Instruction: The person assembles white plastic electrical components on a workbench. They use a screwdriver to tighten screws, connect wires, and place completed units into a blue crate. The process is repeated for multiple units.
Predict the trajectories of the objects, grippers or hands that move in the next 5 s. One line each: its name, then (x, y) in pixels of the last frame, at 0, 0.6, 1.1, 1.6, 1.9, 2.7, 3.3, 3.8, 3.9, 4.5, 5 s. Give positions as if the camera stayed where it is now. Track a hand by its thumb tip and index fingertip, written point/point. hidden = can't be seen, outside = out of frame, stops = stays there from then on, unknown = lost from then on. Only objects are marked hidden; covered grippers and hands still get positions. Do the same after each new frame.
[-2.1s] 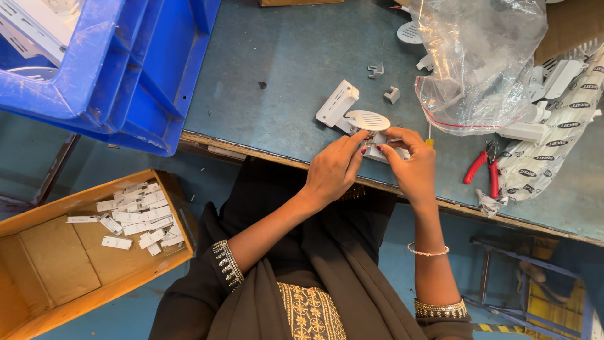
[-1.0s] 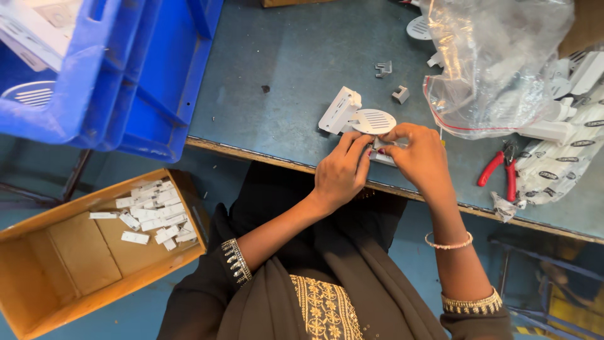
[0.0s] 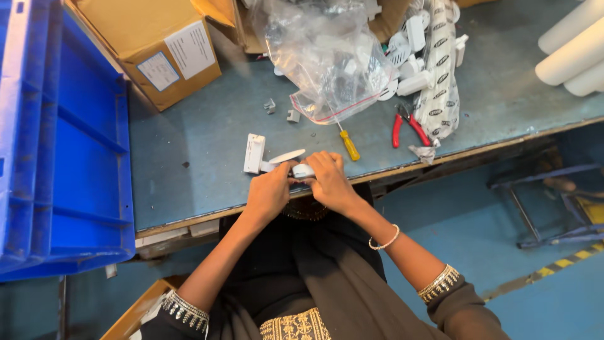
white fixture assembly with vented disc and driver box: (281, 161) (286, 164) (290, 160) (294, 134) (248, 91) (111, 136) outside stops
white track adapter with vented disc and wires: (280, 70) (280, 70) (280, 70) (280, 70) (280, 70) (280, 70) (281, 71) (281, 72) (282, 72) (266, 141) (253, 154)
left hand: (292, 180)/(295, 164) (300, 178)/(299, 166) (303, 178)/(299, 164) (289, 144)/(285, 131) (206, 118)/(202, 99) (34, 144)/(50, 136) (309, 66)/(305, 52) (288, 64)/(295, 46) (281, 56)/(280, 49) (254, 145)/(265, 139) (246, 168)/(239, 161)
right hand: (307, 181)/(303, 165) (304, 181)/(306, 166) (313, 180)/(309, 164) (343, 134)/(340, 127) (331, 142)/(327, 140) (315, 155)/(313, 155) (315, 155)/(313, 154) (314, 154)/(312, 153) (314, 153)/(312, 152) (296, 163)/(295, 140) (278, 169)/(275, 149)

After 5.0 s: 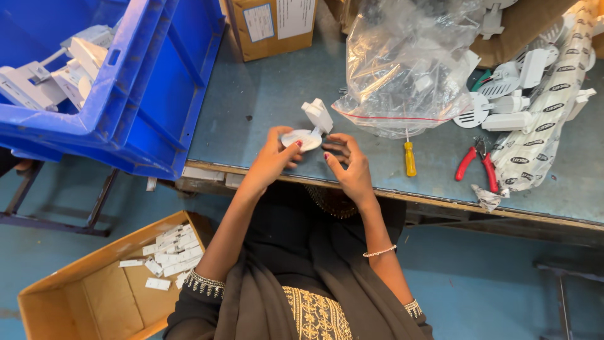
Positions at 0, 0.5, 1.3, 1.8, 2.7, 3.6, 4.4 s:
white track adapter with vented disc and wires: (311, 130) (306, 128) (290, 115) (313, 111) (314, 111) (318, 117) (319, 119)
clear plastic zip bag with red stripe: (408, 71) (408, 71) (408, 71) (408, 71) (408, 71) (408, 71) (414, 59)
left hand: (298, 142)/(293, 134) (280, 163)/(277, 160) (317, 127)/(321, 119) (338, 142)/(341, 133) (339, 144)/(342, 138) (337, 144)/(335, 145) (342, 143)/(340, 140)
right hand: (327, 155)/(331, 135) (329, 154)/(330, 141) (325, 136)/(322, 119) (345, 143)/(343, 139) (349, 145)/(347, 143) (347, 153)/(346, 155) (379, 111)/(381, 102)

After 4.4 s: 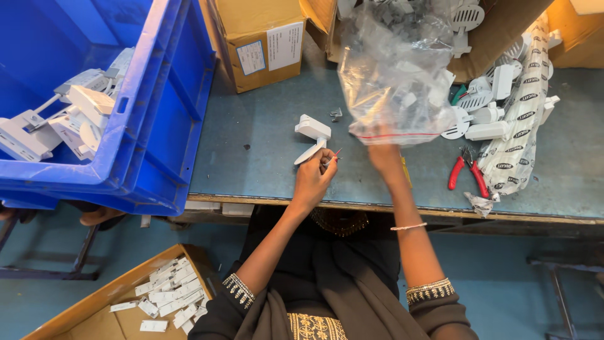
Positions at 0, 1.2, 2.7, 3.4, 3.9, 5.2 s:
white track adapter with vented disc and wires: (313, 142) (316, 144) (327, 136) (324, 135) (319, 137) (318, 144)
white rectangular LED driver box: hidden hidden hidden hidden (374, 46) (371, 192)
clear plastic zip bag with red stripe: (396, 80) (404, 77) (435, 59) (427, 62) (427, 74) (425, 92)
left hand: (336, 162)/(333, 159) (340, 164)/(337, 163) (352, 159)/(349, 157) (348, 158)/(345, 157) (343, 158)/(340, 158) (342, 169)/(341, 167)
right hand: (366, 129)/(367, 120) (368, 128)/(355, 119) (376, 50)/(388, 22) (367, 52)/(378, 29) (370, 64)/(376, 30) (377, 182)/(357, 169)

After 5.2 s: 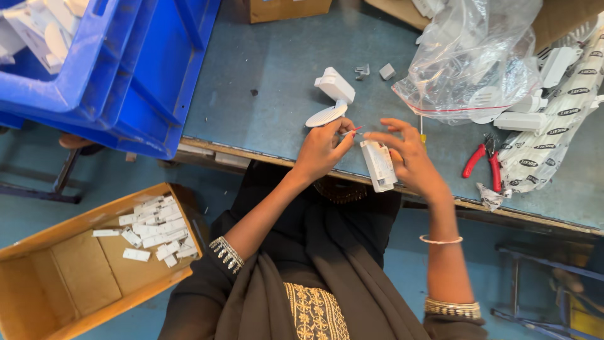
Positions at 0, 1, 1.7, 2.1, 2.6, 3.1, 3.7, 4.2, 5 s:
white track adapter with vented disc and wires: (332, 102) (338, 102) (338, 103) (338, 113) (338, 117) (339, 117) (341, 118) (340, 115) (335, 105)
white rectangular LED driver box: (378, 165) (380, 150) (370, 151) stops
yellow-handled screwdriver: (422, 136) (457, 144) (385, 153) (475, 157) (478, 162) (465, 158) (454, 145) (453, 139) (470, 152)
left hand: (353, 135)/(352, 133) (357, 137)/(356, 136) (353, 142)/(351, 140) (352, 155)/(350, 152) (353, 159)/(350, 155) (355, 159)/(351, 155) (356, 160)/(352, 155) (357, 158)/(354, 152) (353, 146)/(351, 142)
right hand: (386, 155)/(368, 138) (459, 150)/(467, 143) (366, 162)/(374, 137) (483, 154)/(457, 155) (551, 142)/(499, 174) (514, 142)/(488, 170) (501, 115)/(481, 156) (495, 111)/(478, 149) (513, 136)/(487, 169)

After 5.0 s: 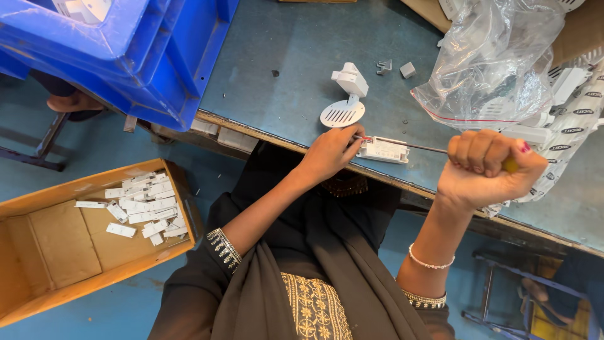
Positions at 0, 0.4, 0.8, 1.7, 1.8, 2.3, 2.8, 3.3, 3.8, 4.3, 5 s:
yellow-handled screwdriver: (481, 159) (473, 153) (475, 157) (464, 149) (464, 149) (459, 143) (459, 143) (456, 141) (496, 170) (392, 170) (379, 167)
right hand: (524, 148)/(493, 177) (510, 136)/(488, 166) (512, 140)/(493, 170) (496, 131)/(481, 164) (495, 130)/(481, 162) (490, 125)/(477, 157) (492, 124)/(476, 157) (489, 121)/(473, 153) (542, 154)/(511, 185) (374, 143)/(366, 142) (372, 142)/(363, 147)

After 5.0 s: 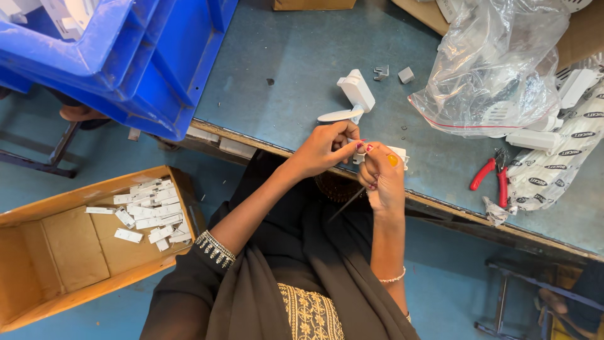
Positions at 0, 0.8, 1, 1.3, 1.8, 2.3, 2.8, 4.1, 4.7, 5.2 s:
white track adapter with vented disc and wires: (352, 105) (350, 110) (350, 110) (350, 110) (351, 115) (347, 115) (348, 120) (351, 105) stops
yellow-handled screwdriver: (379, 174) (345, 194) (349, 195) (417, 174) (425, 183) (467, 188) (470, 183) (451, 162) (454, 157) (453, 152)
left hand: (359, 145)/(355, 141) (353, 145)/(354, 144) (351, 145)/(353, 144) (352, 147)/(351, 145) (352, 155)/(349, 151) (354, 155)/(352, 152) (356, 159)/(354, 156) (357, 156)/(357, 147) (353, 151)/(351, 146) (355, 150)/(354, 143)
right hand: (372, 148)/(363, 153) (369, 152)/(364, 154) (371, 150)/(366, 153) (393, 167)/(400, 147) (406, 165)/(404, 156) (559, 206)/(472, 181) (559, 190)/(473, 177) (500, 140)/(451, 150) (501, 130)/(452, 142) (500, 129)/(456, 138)

